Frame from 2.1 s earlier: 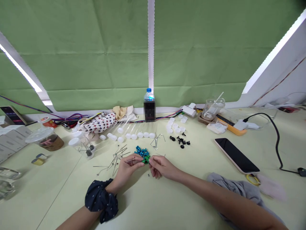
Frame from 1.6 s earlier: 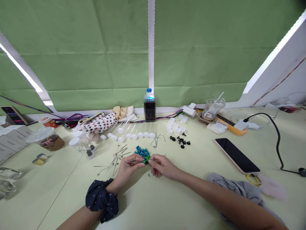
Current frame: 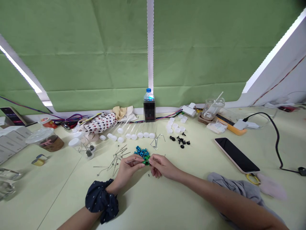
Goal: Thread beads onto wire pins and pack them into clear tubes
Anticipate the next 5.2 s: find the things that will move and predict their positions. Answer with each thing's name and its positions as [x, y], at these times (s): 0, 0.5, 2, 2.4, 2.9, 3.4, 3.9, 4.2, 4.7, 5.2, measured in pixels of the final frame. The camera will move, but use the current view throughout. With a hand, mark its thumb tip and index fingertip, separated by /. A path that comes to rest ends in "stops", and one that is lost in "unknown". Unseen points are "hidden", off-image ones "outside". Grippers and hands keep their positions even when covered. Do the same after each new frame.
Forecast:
wire pin with green beads: [145, 162] [146, 163] [166, 144] [165, 145] [165, 138] [157, 143] [154, 147] [155, 151] [152, 155] [151, 155]
clear tube with white base: hidden hidden hidden hidden [140, 143] [142, 151] [143, 155] [143, 157] [148, 156] [146, 157]
left hand: [145, 166]/[144, 163] [145, 165]/[144, 163] [158, 135]/[151, 130] [156, 133]/[151, 130] [134, 151]/[134, 145] [135, 161]/[137, 153] [135, 162]/[137, 154] [136, 164]/[139, 156] stops
right hand: [149, 159]/[151, 166] [149, 159]/[151, 166] [171, 137]/[168, 142] [169, 137]/[166, 142] [174, 132]/[169, 136] [168, 137]/[165, 143] [165, 141]/[162, 147] [164, 140]/[166, 149] [161, 144]/[165, 154] [160, 146]/[160, 149]

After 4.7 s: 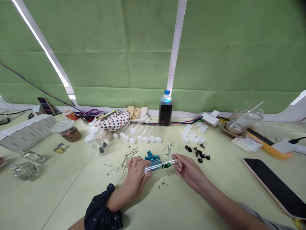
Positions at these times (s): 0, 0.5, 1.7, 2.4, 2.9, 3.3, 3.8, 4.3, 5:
wire pin with green beads: [166, 165] [165, 164] [156, 168] [145, 158] [145, 158] [145, 158] [150, 164] [152, 166] [147, 160]
clear tube with white base: [161, 165] [160, 166] [160, 168] [150, 153] [150, 153] [150, 153] [156, 161] [158, 163] [153, 155]
small metal hex key: hidden hidden hidden hidden [172, 163] [173, 160] [174, 157] [172, 160] hidden
left hand: [148, 173]/[152, 165] [148, 172]/[151, 164] [147, 172]/[151, 164] [143, 164]/[145, 156] [143, 163]/[144, 155] [144, 163]/[144, 156] [147, 168]/[149, 160] [148, 171]/[151, 162] [146, 165]/[146, 157]
right hand: [178, 155]/[182, 168] [177, 157]/[176, 160] [176, 167]/[174, 162] [177, 156]/[177, 156] [175, 164]/[177, 166] [179, 162]/[177, 164] [177, 156]/[179, 156] [175, 161]/[177, 157] [196, 169]/[188, 159]

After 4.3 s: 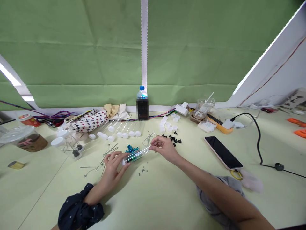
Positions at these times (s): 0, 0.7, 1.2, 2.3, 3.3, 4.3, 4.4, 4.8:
wire pin with green beads: [131, 158] [126, 154] [124, 152] [125, 154] [131, 160] [131, 163] stops
clear tube with white base: [136, 155] [131, 149] [128, 146] [129, 149] [137, 156] [137, 159] stops
white tube cap: hidden hidden hidden [165, 128] [152, 147] [152, 150] stops
left hand: [127, 164]/[130, 155] [124, 159]/[125, 152] [122, 157]/[122, 149] [123, 158]/[123, 151] [128, 165]/[131, 156] [128, 167]/[131, 160] stops
right hand: [149, 149]/[152, 145] [161, 149]/[153, 142] [180, 199]/[178, 221] [163, 131]/[163, 131] [152, 155]/[148, 144] [152, 158]/[147, 147] stops

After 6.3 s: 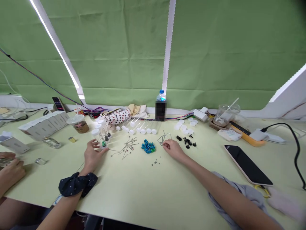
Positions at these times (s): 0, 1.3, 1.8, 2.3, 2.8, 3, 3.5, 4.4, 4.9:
thin wire pin: hidden [132, 144] [131, 142] [155, 148] [166, 142] [165, 141] [162, 140] [161, 143] [162, 144]
left hand: [107, 147]/[96, 140] [131, 145]/[131, 147] [131, 140]/[131, 142] [152, 149]/[154, 151] [153, 150]/[153, 144] [153, 151]/[154, 147] [154, 151]/[155, 149] [157, 151]/[157, 147] [157, 152]/[160, 149]
right hand: [165, 146]/[163, 146] [164, 146]/[163, 146] [164, 146]/[163, 146] [158, 151]/[155, 150] [166, 142]/[164, 143] [166, 142]/[165, 142] [165, 144]/[161, 140] [167, 140]/[166, 140] [168, 139]/[166, 140]

